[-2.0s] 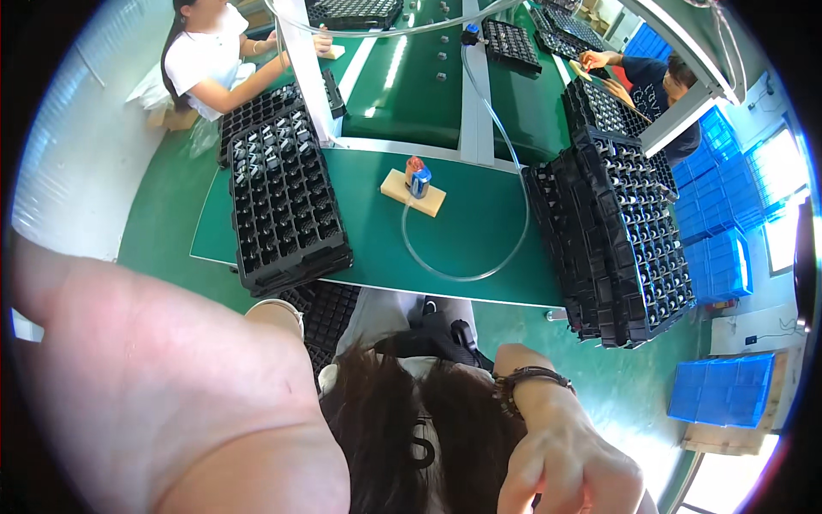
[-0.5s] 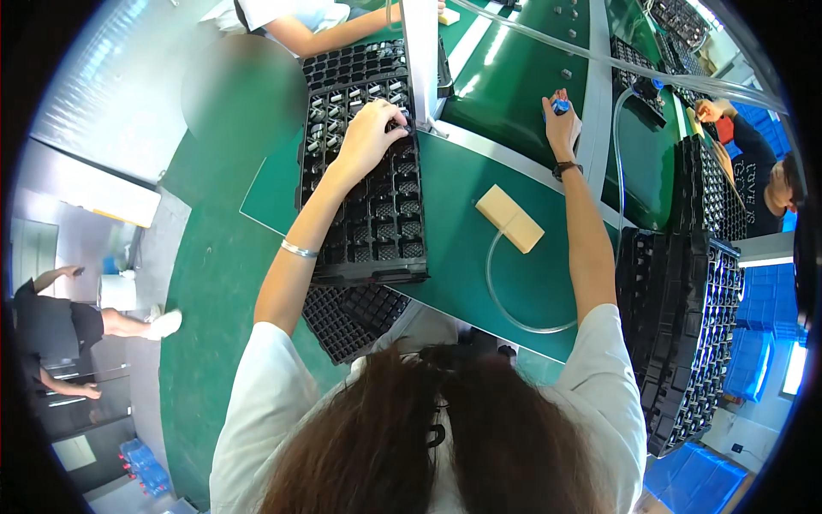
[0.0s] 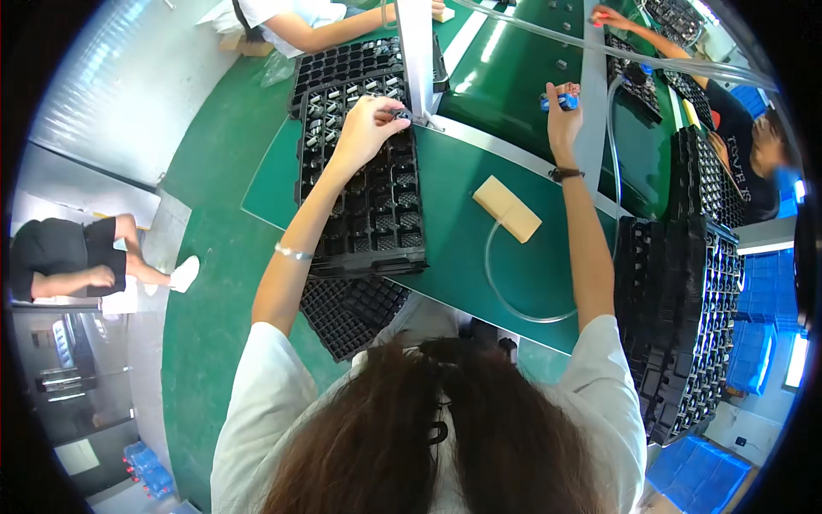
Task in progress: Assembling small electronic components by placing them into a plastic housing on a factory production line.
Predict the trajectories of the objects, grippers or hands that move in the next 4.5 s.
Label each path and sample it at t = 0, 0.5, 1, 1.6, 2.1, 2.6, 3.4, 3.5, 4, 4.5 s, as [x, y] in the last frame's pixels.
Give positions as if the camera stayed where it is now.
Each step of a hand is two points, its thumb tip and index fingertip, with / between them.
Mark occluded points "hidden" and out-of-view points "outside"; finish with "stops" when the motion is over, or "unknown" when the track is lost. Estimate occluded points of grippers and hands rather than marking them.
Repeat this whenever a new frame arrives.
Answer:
tester with blue battery and bulb: [561, 100] [557, 255] [552, 278] [547, 293] [546, 219] [525, 195] [516, 189] [513, 184] [507, 170] [537, 111]
small grey pronged component: [402, 114] [490, 231] [515, 253] [512, 270] [522, 210] hidden hidden hidden hidden hidden
left hand: [405, 121]/[402, 108] [492, 235]/[508, 237] [521, 275]/[531, 261] [516, 291]/[527, 276] [505, 258]/[494, 235] [471, 280]/[486, 269] [504, 273]/[496, 236] [503, 268]/[494, 232] [500, 250]/[491, 212] [494, 317]/[496, 277]
right hand: [549, 86]/[556, 90] [582, 240]/[564, 227] [565, 271]/[554, 253] [549, 282]/[538, 267] [546, 204]/[541, 200] [501, 210]/[533, 177] [500, 201]/[519, 181] [498, 195]/[515, 177] [494, 179]/[510, 159] [519, 107]/[532, 112]

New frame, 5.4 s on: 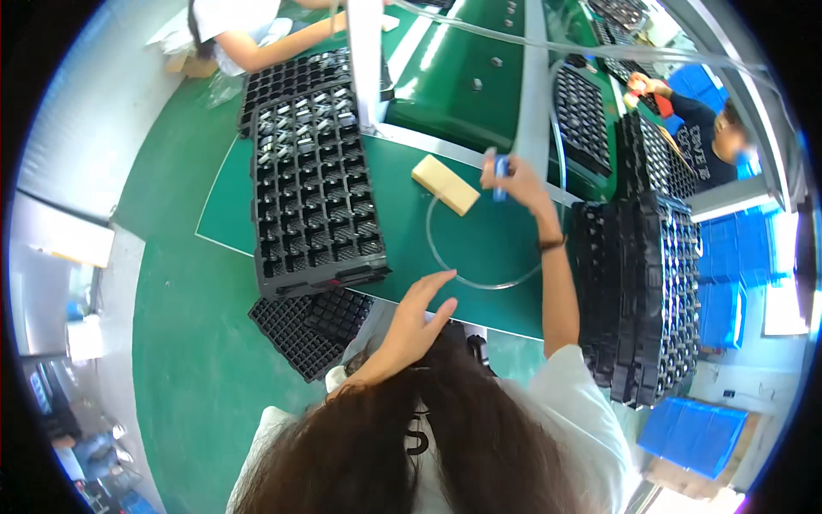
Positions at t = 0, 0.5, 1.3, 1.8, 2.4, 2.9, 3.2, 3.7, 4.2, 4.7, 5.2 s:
tester with blue battery and bulb: [496, 175] [506, 213] stops
black plastic tray of components: [582, 120] [582, 120] [583, 123] [582, 126] [581, 110] [608, 78] [663, 122] [697, 298] [683, 289] [679, 295] [679, 295]
left hand: [454, 304]/[451, 275] [597, 117]/[590, 105] [565, 132]/[552, 136] [569, 121]/[548, 128] [569, 99]/[547, 85] [588, 47]/[561, 37] [670, 119]/[622, 79] [703, 354]/[681, 296] [677, 352]/[652, 282] [627, 369]/[629, 346] [297, 204]/[295, 195]
right hand: [484, 183]/[497, 169] [592, 157]/[587, 152] [605, 141]/[611, 164] [606, 143]/[609, 160] [609, 119]/[612, 135] [635, 60]/[640, 83] [685, 103]/[687, 123] [732, 283]/[719, 292] [705, 281]/[699, 293] [739, 322]/[742, 301] [495, 458]/[516, 452]

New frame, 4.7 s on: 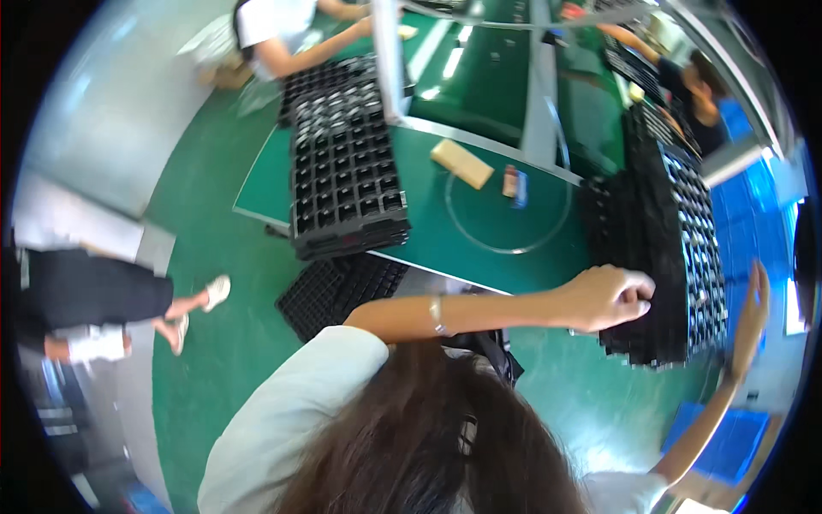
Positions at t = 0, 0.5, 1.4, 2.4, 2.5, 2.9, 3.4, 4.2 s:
tester with blue battery and bulb: [515, 185] [515, 185] [515, 185] [538, 203] [533, 209] [534, 218] [530, 226] [485, 149]
small grey pronged component: hidden hidden [348, 120] [502, 210] [501, 212] [502, 220] [501, 228] hidden
left hand: [644, 312]/[644, 294] [342, 164]/[341, 157] [351, 116]/[345, 111] [496, 212]/[498, 201] [494, 213]/[494, 203] [495, 223]/[494, 213] [497, 235]/[495, 220] [405, 190]/[414, 180]
right hand: [756, 282]/[756, 262] [506, 314]/[525, 300] [555, 175]/[558, 174] [547, 200]/[538, 185] [539, 202]/[535, 189] [538, 206]/[536, 194] [532, 211]/[528, 198] [467, 157]/[490, 134]

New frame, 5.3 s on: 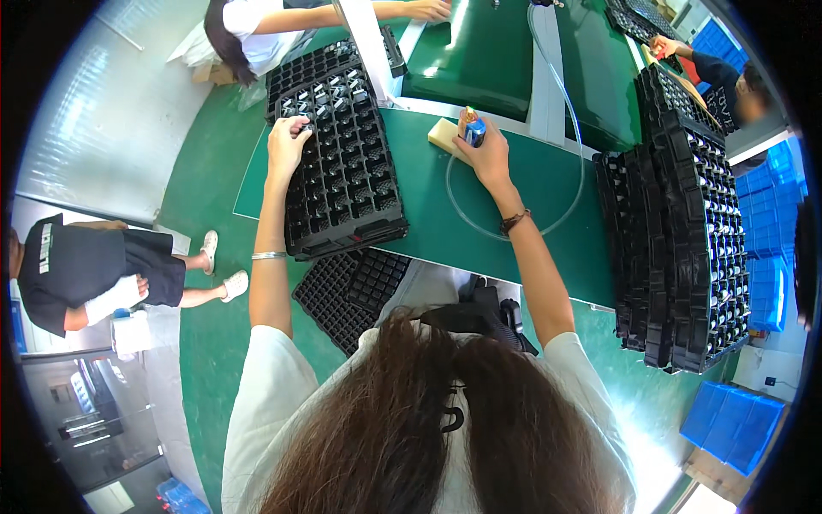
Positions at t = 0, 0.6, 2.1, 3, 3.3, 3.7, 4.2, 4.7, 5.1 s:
tester with blue battery and bulb: [471, 128] [471, 114] [537, 174] [510, 223] [497, 229] [489, 137] [472, 132] [469, 125] [511, 59]
small grey pronged component: [303, 127] [306, 129] [487, 179] [488, 219] [472, 226] hidden hidden hidden hidden
small grey pronged component: hidden hidden hidden hidden hidden hidden [288, 137] [317, 158] [467, 245]
left hand: [309, 132]/[305, 121] [303, 124]/[302, 117] [465, 174]/[486, 166] [472, 223]/[478, 211] [467, 234]/[464, 210] [303, 137]/[299, 124] [293, 136]/[286, 131] [307, 154]/[314, 139] [434, 220]/[447, 212]
right hand: [457, 139]/[475, 125] [453, 117]/[467, 114] [546, 157]/[530, 153] [510, 210]/[502, 203] [491, 215]/[485, 212] [471, 134]/[484, 130] [458, 148]/[484, 120] [454, 131]/[469, 117] [497, 55]/[510, 55]

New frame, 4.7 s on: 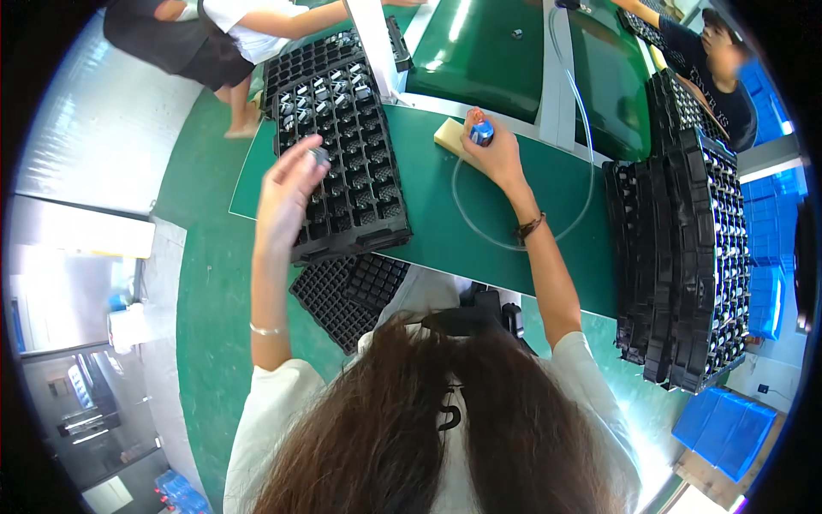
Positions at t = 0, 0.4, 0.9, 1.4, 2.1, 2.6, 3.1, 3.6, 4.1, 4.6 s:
tester with blue battery and bulb: [479, 128] [524, 60] [527, 78] [528, 216] [502, 139] [487, 133] [483, 133] [511, 60] [527, 54] [501, 147]
small grey pronged component: [319, 157] [468, 249] [483, 202] [499, 206] hidden hidden hidden hidden [512, 40] [512, 40]
small grey pronged component: hidden hidden hidden hidden hidden [322, 98] [367, 89] [373, 124] [423, 181] [436, 185]
left hand: [309, 157]/[317, 141] [443, 235]/[456, 226] [448, 198]/[459, 183] [481, 218]/[481, 198] [421, 215]/[430, 190] [325, 106]/[318, 90] [370, 93]/[365, 84] [358, 123]/[370, 108] [408, 179]/[432, 170] [425, 189]/[439, 177]
right hand: [464, 134]/[480, 121] [510, 55]/[524, 55] [527, 67]/[526, 69] [535, 199]/[518, 188] [488, 133]/[495, 131] [488, 142]/[505, 116] [498, 161]/[513, 143] [495, 58]/[510, 59] [515, 48]/[528, 49] [500, 135]/[497, 121]

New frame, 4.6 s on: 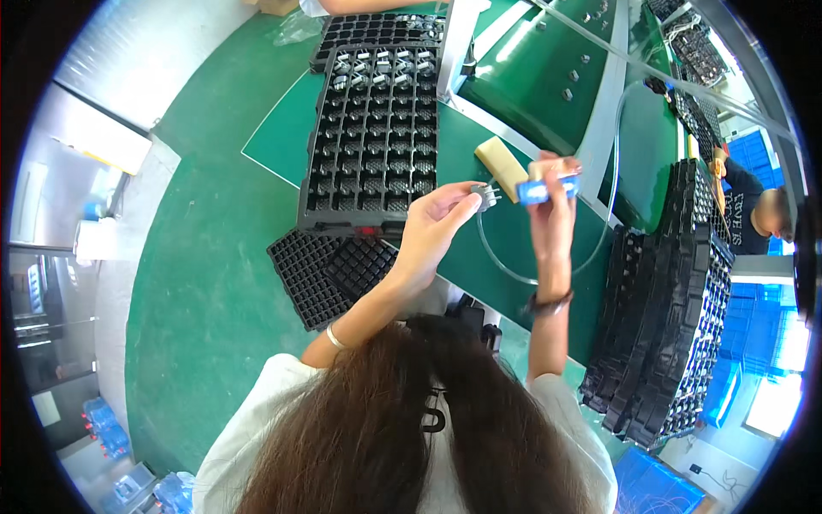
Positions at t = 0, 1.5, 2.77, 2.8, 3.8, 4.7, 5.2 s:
tester with blue battery and bulb: [548, 182] [521, 160] [522, 172] [522, 172] [652, 415] [570, 351] [537, 287]
small grey pronged component: hidden hidden [433, 179] [436, 188] [451, 243] [527, 293] [507, 277]
left hand: [475, 198]/[487, 190] [408, 79]/[410, 67] [423, 156]/[440, 146] [423, 172]/[441, 162] [447, 240]/[464, 225] [521, 283]/[535, 283] [502, 279]/[510, 265]
right hand: [553, 172]/[550, 157] [515, 184]/[551, 161] [508, 178]/[527, 175] [508, 181]/[527, 178] [652, 404]/[648, 407] [583, 344]/[564, 328] [546, 275]/[527, 266]

